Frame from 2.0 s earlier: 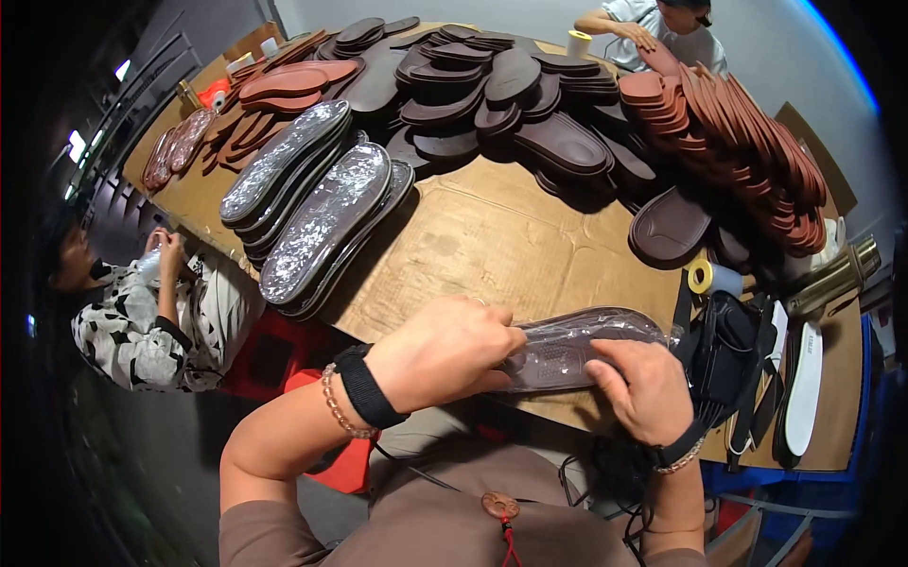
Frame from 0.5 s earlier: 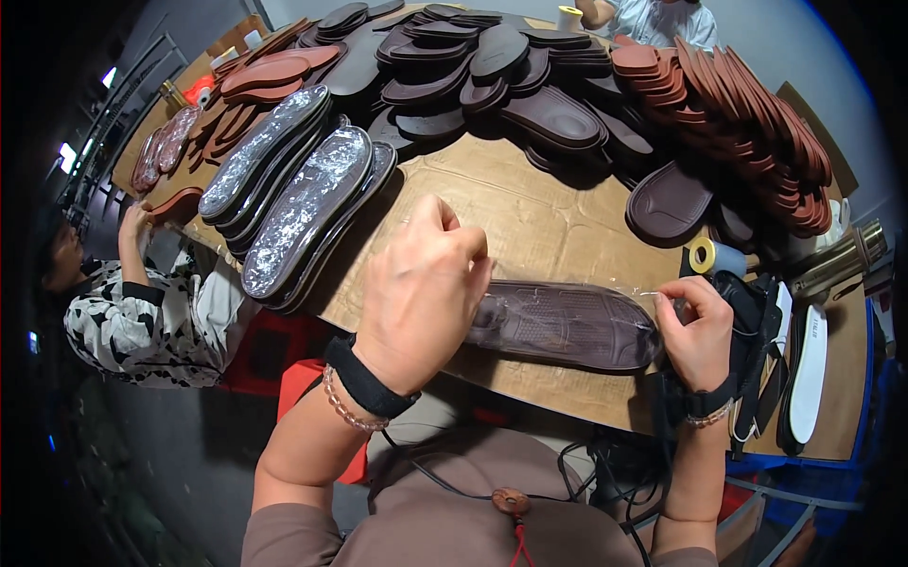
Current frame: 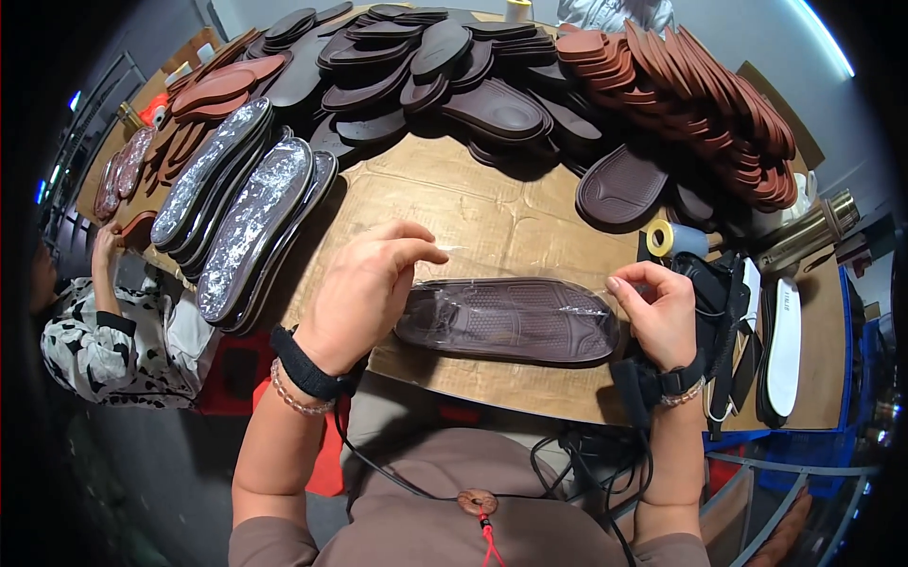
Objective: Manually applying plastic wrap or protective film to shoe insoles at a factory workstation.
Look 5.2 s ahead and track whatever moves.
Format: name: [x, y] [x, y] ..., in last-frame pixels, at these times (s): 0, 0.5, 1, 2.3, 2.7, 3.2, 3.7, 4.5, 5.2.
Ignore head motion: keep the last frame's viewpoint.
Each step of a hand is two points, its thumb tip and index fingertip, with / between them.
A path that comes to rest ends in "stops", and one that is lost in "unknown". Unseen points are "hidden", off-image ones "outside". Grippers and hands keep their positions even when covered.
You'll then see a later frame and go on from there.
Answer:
left hand: [410, 259]/[431, 249] [431, 304]/[451, 250] [431, 297]/[436, 283] [400, 377]/[421, 333] [449, 394]/[434, 319] [440, 404]/[434, 328] [423, 402]/[429, 328] [418, 376]/[417, 324] [429, 384]/[415, 315]
right hand: [611, 283]/[614, 282] [604, 314]/[615, 294] [601, 303]/[618, 299] [597, 368]/[612, 312] [552, 374]/[565, 317] [459, 414]/[501, 316] [545, 357]/[605, 300] [400, 448]/[431, 343] [528, 345]/[585, 281]

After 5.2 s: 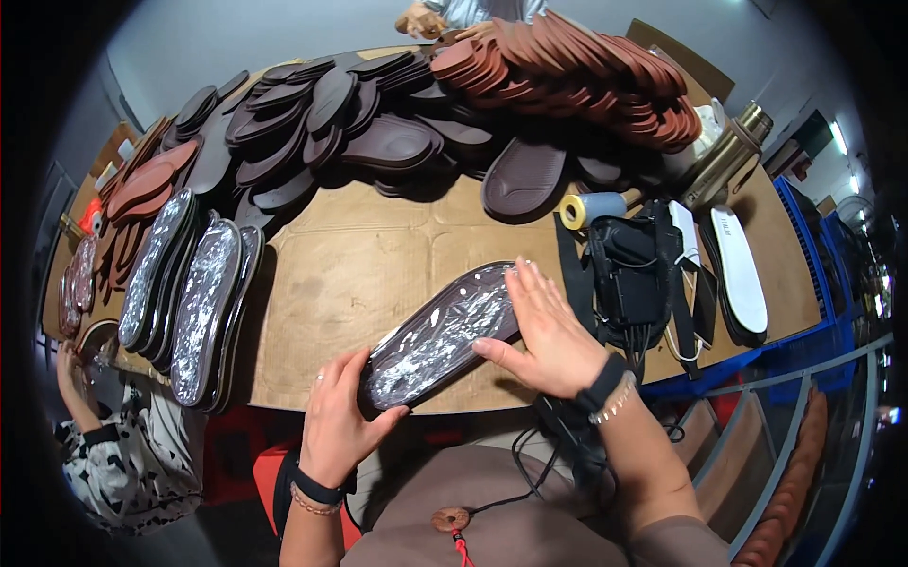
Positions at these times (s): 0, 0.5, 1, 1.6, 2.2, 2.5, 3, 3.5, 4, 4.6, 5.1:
dark brown insole wrapped in clear film: [445, 335] [451, 327] [447, 334] [442, 314] [200, 292] stops
dark brown textured insole: [525, 174] [525, 174] [525, 174] [525, 174] [525, 174] [525, 174] [483, 217] [369, 324] [362, 321] [347, 312] [347, 312]
roll of clear film with yellow end: [592, 210] [592, 210] [592, 210] [592, 210] [592, 210] [592, 210] [592, 210] [592, 210] [592, 210] [538, 193] [461, 363]
left hand: [398, 411]/[365, 351] [435, 412]/[403, 321] [443, 410]/[410, 331] [417, 366]/[380, 302] [204, 372]/[158, 355] [207, 377]/[162, 342] [324, 391]/[293, 339] [401, 412]/[375, 349] [408, 407]/[373, 349] [399, 399]/[367, 343] [457, 414]/[425, 324]
right hand: [473, 348]/[512, 274] [505, 371]/[530, 283] [491, 396]/[492, 303] [543, 333]/[559, 258] [519, 348]/[518, 287] [527, 173]/[580, 161] [494, 243]/[498, 222] [454, 317]/[438, 294] [426, 224]/[426, 213] [530, 216]/[542, 175] [430, 387]/[454, 319]

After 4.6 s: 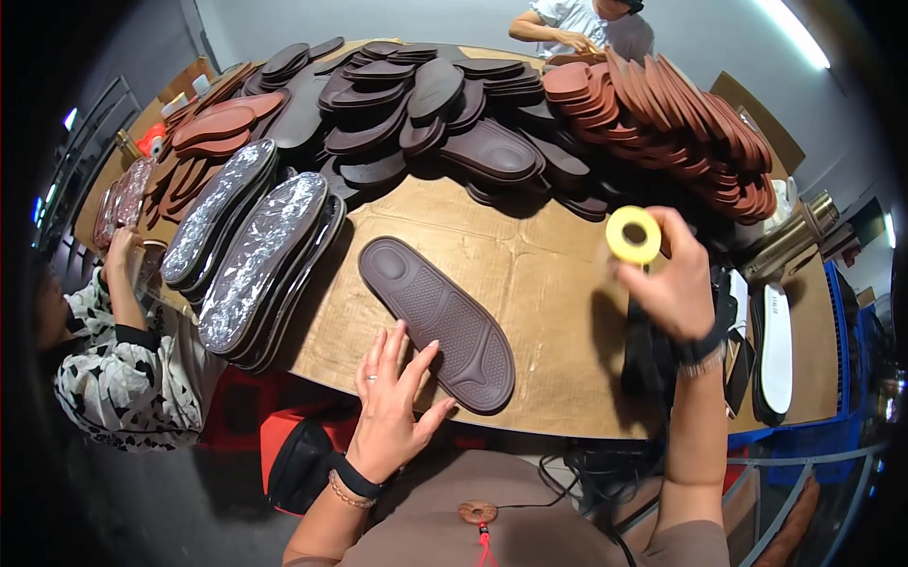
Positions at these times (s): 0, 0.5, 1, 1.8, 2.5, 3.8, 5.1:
dark brown textured insole: [438, 320] [438, 320] [438, 320] [438, 320] [442, 336] [436, 365] [452, 371]
roll of clear film with yellow end: [633, 244] [525, 384] [537, 398] [535, 406] [565, 416] [551, 410] [570, 413]
left hand: [447, 403]/[432, 343] [513, 433]/[502, 341] [507, 407]/[505, 384] [476, 361]/[473, 364] [458, 353]/[469, 307] [498, 376]/[496, 367] [494, 381]/[481, 381]
right hand: [618, 262]/[637, 225] [488, 401]/[526, 342] [510, 415]/[526, 332] [507, 418]/[521, 346] [560, 404]/[557, 365] [533, 419]/[542, 357] [546, 420]/[550, 375]

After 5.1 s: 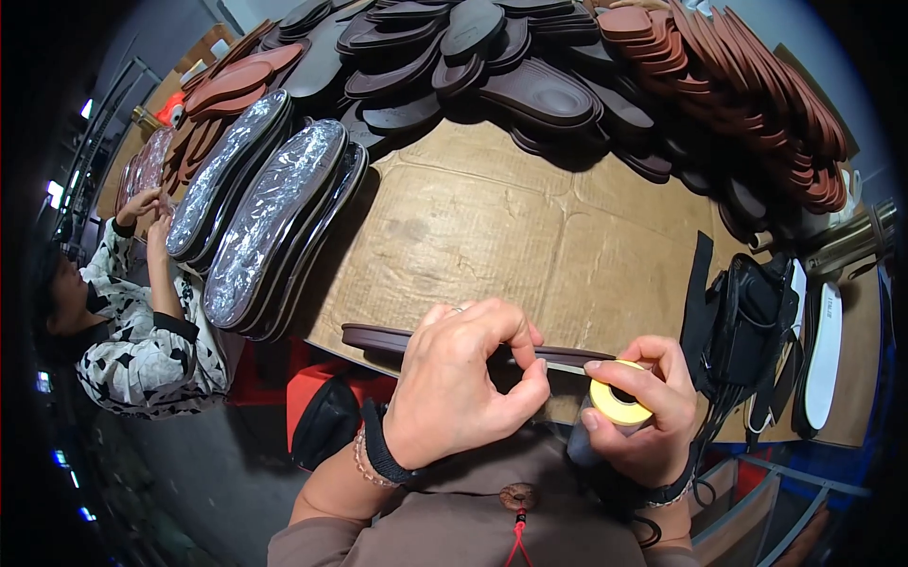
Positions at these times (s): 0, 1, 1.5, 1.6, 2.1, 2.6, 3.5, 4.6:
dark brown textured insole: [480, 352] [480, 354] [477, 351] [475, 350] [473, 349] [495, 352] [495, 352] [524, 337]
roll of clear film with yellow end: [610, 408] [611, 405] [609, 401] [610, 402] [609, 400] [628, 413] [641, 403] [662, 393]
left hand: [527, 368]/[513, 367] [522, 370]/[510, 368] [524, 367]/[512, 364] [523, 366]/[511, 363] [515, 368]/[532, 337] [501, 382]/[547, 369] [505, 390]/[546, 389] [511, 431]/[548, 306]
right hand: [583, 415]/[594, 365] [582, 412]/[589, 368] [581, 407]/[589, 364] [581, 405]/[590, 364] [584, 404]/[593, 360] [604, 410]/[635, 351] [618, 385]/[657, 360] [635, 377]/[663, 326]

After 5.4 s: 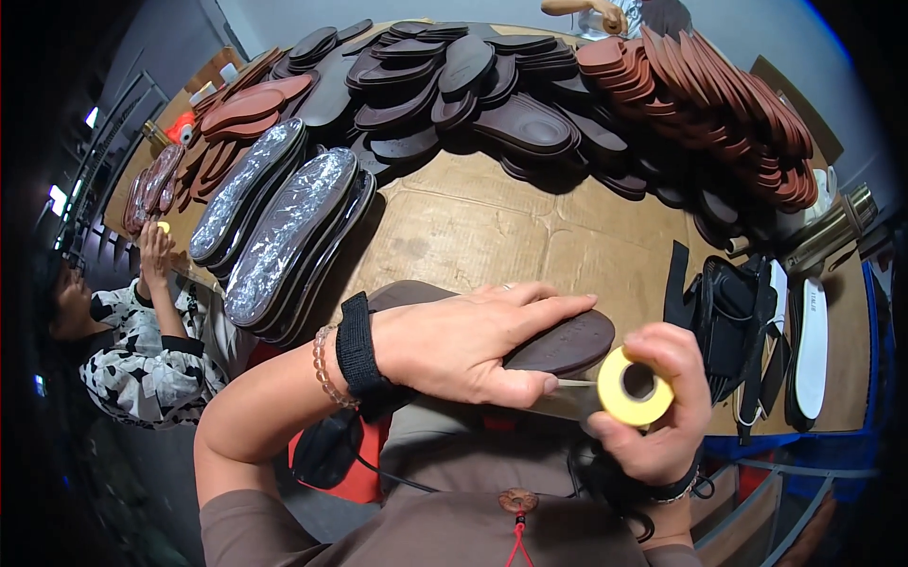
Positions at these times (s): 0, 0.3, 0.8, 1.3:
roll of clear film with yellow end: [631, 395] [645, 377] [647, 374] [639, 368]
right hand: [583, 414]/[630, 343] [605, 377]/[655, 337] [613, 364]/[660, 334] [609, 358]/[650, 331]

